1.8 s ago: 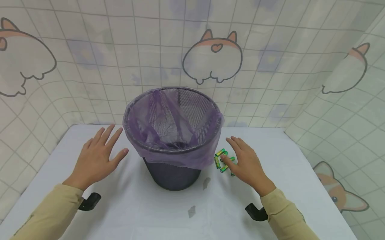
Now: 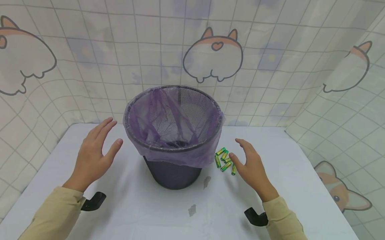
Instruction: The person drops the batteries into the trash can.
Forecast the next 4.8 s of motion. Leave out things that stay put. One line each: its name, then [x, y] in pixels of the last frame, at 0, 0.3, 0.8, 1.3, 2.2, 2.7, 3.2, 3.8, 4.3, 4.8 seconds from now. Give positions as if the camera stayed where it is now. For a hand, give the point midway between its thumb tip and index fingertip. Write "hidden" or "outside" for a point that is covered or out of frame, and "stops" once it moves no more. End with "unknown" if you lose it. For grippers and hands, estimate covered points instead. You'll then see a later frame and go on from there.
left hand: [122, 130] [122, 127] [122, 124] [122, 120] [126, 114] [131, 114] [134, 117] stops
right hand: [231, 146] [233, 147] [235, 148] [235, 150] [240, 154] [240, 157] [238, 159] [234, 162] [233, 165] [233, 167]

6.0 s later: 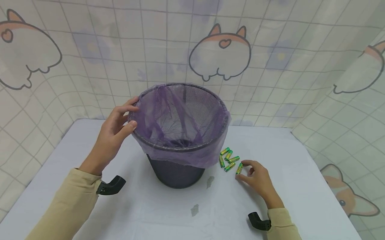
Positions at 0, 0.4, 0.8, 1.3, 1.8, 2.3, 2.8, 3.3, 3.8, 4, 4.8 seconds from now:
green and yellow battery: [239, 169] [239, 166] [240, 162] [241, 159] [244, 157] [246, 152] [247, 148] [247, 145] [247, 143] [246, 142] [247, 136]
right hand: [237, 167] [236, 164] [238, 161] [239, 158] [242, 156] [244, 152] [245, 148] [244, 145] [245, 143] [244, 143] [245, 138]

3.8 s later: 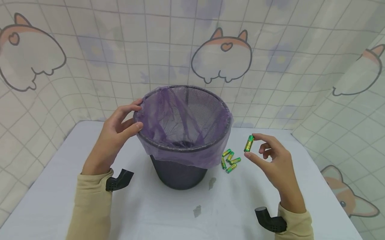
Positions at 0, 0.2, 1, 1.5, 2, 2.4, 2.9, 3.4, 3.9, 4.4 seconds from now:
green and yellow battery: [249, 143] [249, 143] [249, 137] [243, 126] [236, 120] [233, 114] [225, 110] [215, 108] [205, 106] [198, 106]
right hand: [247, 144] [246, 144] [247, 138] [241, 128] [235, 122] [232, 117] [224, 113] [216, 111] [207, 109] [198, 110]

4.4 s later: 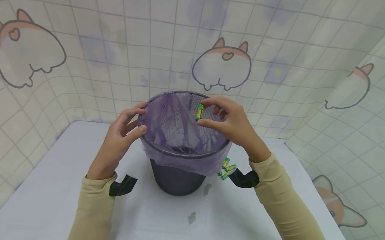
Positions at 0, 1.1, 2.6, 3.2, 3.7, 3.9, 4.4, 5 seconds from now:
right hand: [199, 115] [210, 115] [233, 120] [237, 123] [239, 126] [240, 127] [242, 133] [239, 138]

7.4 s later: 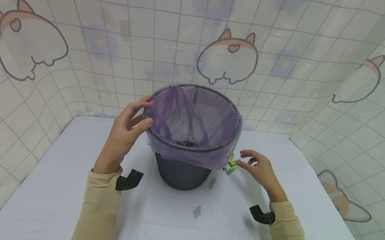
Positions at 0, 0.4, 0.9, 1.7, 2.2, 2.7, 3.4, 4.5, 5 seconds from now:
green and yellow battery: [232, 170] [232, 170] [232, 170] [232, 169] [231, 169] [233, 166] [235, 161] [250, 141] [255, 126]
right hand: [236, 156] [234, 160] [233, 163] [230, 167] [229, 167] [231, 166] [233, 159] [247, 141] [251, 128]

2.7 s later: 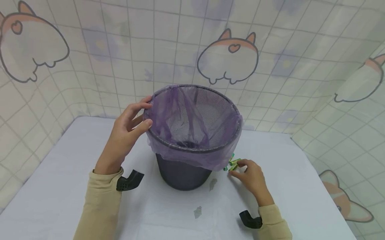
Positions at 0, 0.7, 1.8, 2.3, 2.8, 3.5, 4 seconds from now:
green and yellow battery: [233, 167] [236, 161] [250, 142] [254, 127] [243, 119] [232, 115] [225, 117]
right hand: [231, 166] [233, 160] [247, 142] [251, 128] [240, 120] [231, 117] [224, 118]

